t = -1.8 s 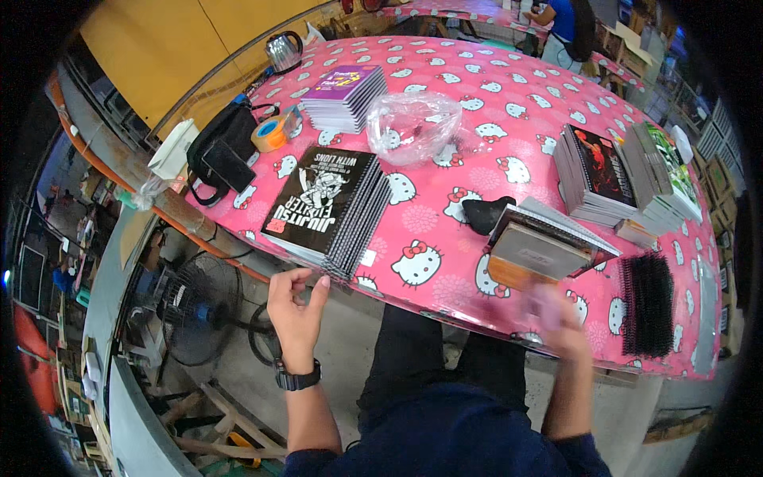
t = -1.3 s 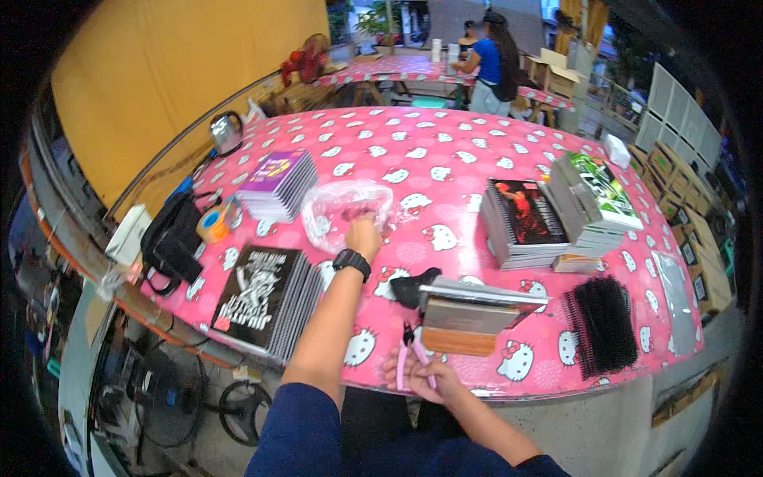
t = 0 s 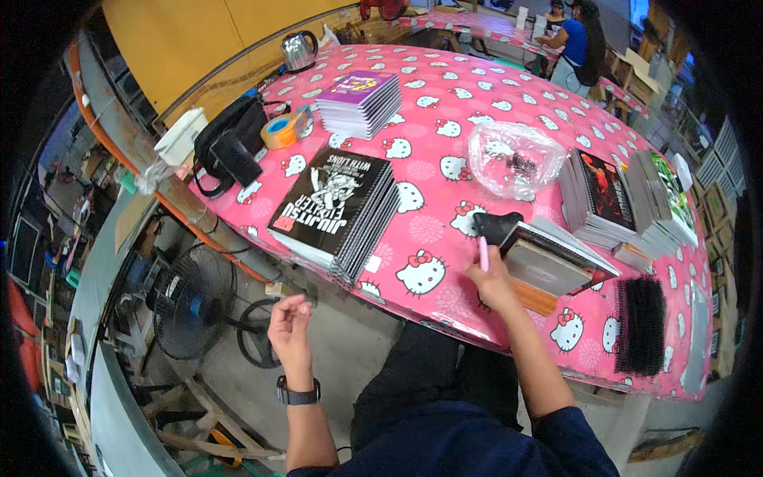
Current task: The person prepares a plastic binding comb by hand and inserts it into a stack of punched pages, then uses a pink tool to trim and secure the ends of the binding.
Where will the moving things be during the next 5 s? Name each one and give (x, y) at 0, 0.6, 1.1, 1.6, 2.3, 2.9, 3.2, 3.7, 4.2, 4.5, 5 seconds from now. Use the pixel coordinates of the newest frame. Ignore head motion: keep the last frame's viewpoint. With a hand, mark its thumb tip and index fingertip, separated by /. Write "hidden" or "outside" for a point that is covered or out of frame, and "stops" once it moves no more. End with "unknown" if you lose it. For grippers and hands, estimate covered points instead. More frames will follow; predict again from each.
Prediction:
pink-handled cutting pliers: (484, 252) (373, 261) (373, 265) (376, 266) (378, 268) stops
left hand: (301, 306)/(297, 299) (343, 272)/(331, 262) (337, 273)/(328, 263) (337, 276)/(326, 266) (319, 268)/(333, 276) unknown
right hand: (464, 267)/(482, 249) (393, 274)/(392, 245) (392, 278)/(392, 254) (393, 283)/(394, 252) (394, 282)/(395, 255) (397, 283)/(395, 251) (399, 285)/(399, 254) (399, 285)/(402, 263) (395, 290)/(394, 264) (391, 288)/(396, 275) (400, 289)/(398, 256)

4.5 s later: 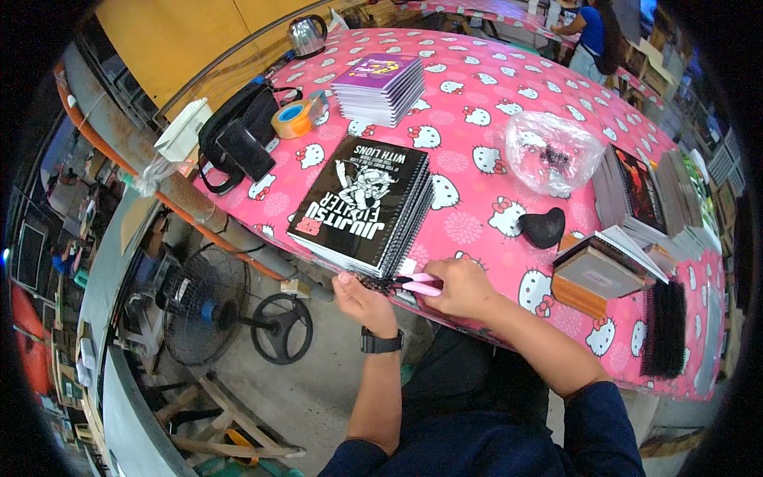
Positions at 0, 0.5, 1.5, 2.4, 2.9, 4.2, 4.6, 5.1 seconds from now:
pink-handled cutting pliers: (414, 283) (415, 278) (414, 281) (416, 283) (418, 282) (411, 287) (411, 288) (438, 278)
left hand: (339, 276)/(358, 280) (338, 275)/(357, 278) (341, 281)/(358, 285) (357, 286)/(368, 287) (352, 286)/(366, 288) (355, 287)/(368, 290) (356, 283)/(366, 286) (340, 281)/(347, 279)
right hand: (426, 294)/(430, 280) (436, 295)/(433, 260) (434, 294)/(435, 265) (435, 294)/(439, 271) (439, 295)/(442, 268) (436, 300)/(437, 273) (434, 299)/(437, 284) (449, 294)/(451, 266)

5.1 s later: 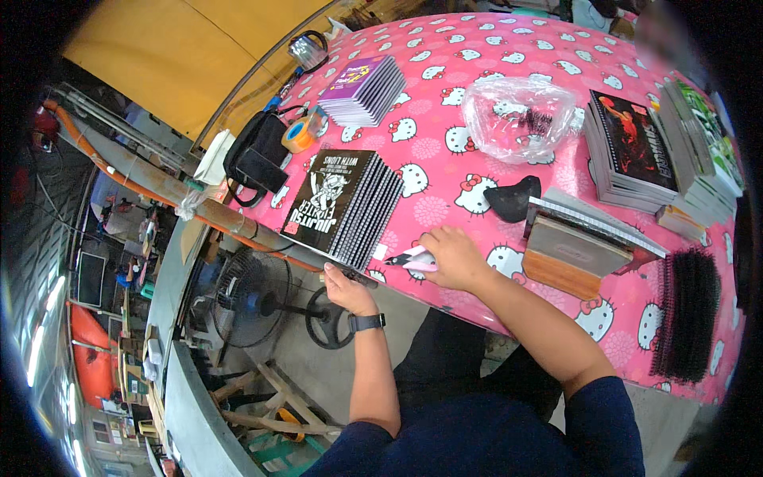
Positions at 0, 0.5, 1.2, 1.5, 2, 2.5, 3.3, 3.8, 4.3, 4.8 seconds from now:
pink-handled cutting pliers: (411, 259) (419, 261) (430, 263) (422, 246) (425, 230) (413, 163) (387, 274) (349, 290) (350, 293) (350, 298)
stack of black Jiujitsu spiral notebooks: (337, 204) (337, 204) (337, 204) (337, 204) (339, 204) (341, 199) (340, 211) (350, 205) stops
left hand: (326, 266)/(340, 264) (455, 101)/(459, 112) (498, 178)/(499, 156) (276, 224)/(265, 215) (309, 242)/(335, 260) (310, 240)/(329, 263) (296, 252)/(328, 243) (312, 251)/(329, 243) (310, 255)/(330, 248) (314, 257)/(334, 248)
right hand: (425, 272)/(423, 247) (423, 269)/(424, 246) (423, 270)/(418, 237) (434, 259)/(434, 233) (423, 245)/(431, 221) (400, 174)/(403, 172) (384, 296)/(387, 253) (355, 296)/(341, 271) (358, 302)/(345, 273) (354, 309)/(346, 279)

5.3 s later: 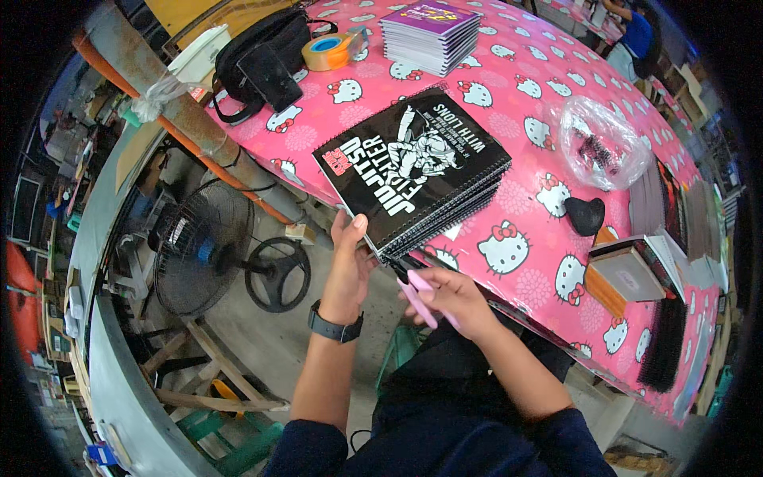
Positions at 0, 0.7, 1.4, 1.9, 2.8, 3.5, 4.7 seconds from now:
right hand: (413, 306)/(411, 272) (410, 308)/(406, 284) (408, 301)/(413, 267) (407, 305)/(412, 270) (410, 305)/(416, 271) (407, 307)/(412, 276) (408, 307)/(405, 288)

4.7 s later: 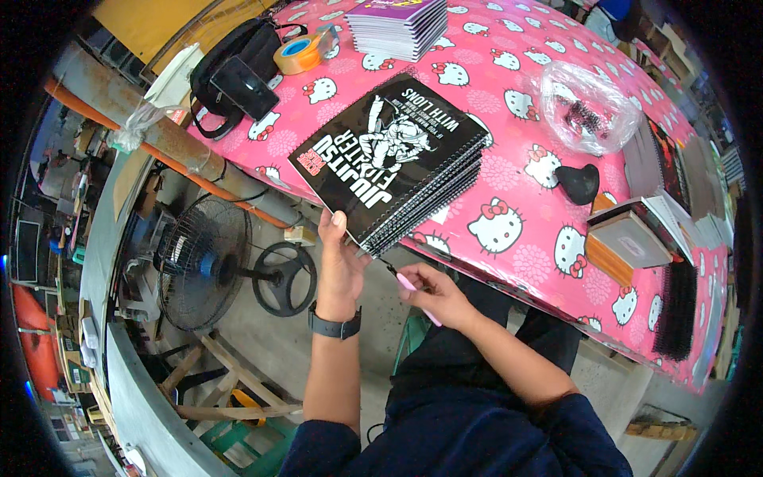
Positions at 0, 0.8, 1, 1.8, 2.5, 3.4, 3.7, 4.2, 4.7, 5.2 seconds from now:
pink-handled cutting pliers: (409, 285) (562, 226) (553, 232) (556, 245) (556, 245) (556, 245) (546, 241) (542, 229) (527, 218) (528, 216)
stack of black Jiujitsu spiral notebooks: (390, 159) (427, 178) (441, 180) (421, 176) (407, 170) (420, 162) (404, 168) (405, 159) stops
left hand: (328, 215)/(350, 200) (421, 245)/(428, 239) (467, 252)/(466, 252) (298, 139)/(338, 149) (331, 229)/(347, 224) (287, 171)/(306, 148) (296, 186)/(314, 160) (384, 319)/(381, 315) (387, 354)/(377, 347) (394, 348)/(373, 341)
right hand: (404, 298)/(400, 279) (552, 243)/(566, 213) (544, 247)/(557, 220) (501, 236)/(497, 213) (487, 115)/(453, 134) (491, 149)/(491, 146) (530, 250)/(546, 225) (535, 255)/(548, 229) (525, 238)/(538, 211) (530, 235)/(553, 203)

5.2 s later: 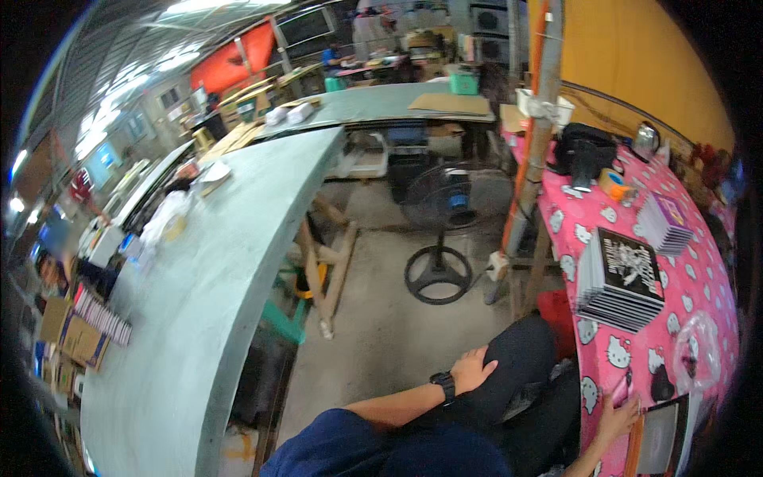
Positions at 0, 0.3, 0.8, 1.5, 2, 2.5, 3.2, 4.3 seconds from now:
pink-handled cutting pliers: (622, 388) (638, 392) (604, 351) (598, 325) (599, 328) (594, 328) (591, 328) (591, 333)
left hand: (495, 360)/(486, 346) (516, 352)/(515, 341) (589, 305)/(590, 282) (587, 298)/(590, 289) (585, 294)/(586, 290) (587, 279)/(583, 292) stops
right hand: (614, 397)/(639, 393) (630, 405)/(642, 395) (593, 362)/(611, 344) (593, 342)/(616, 327) (592, 342)/(602, 339) (591, 341)/(609, 332) (587, 345)/(606, 335) (587, 346)/(604, 337)

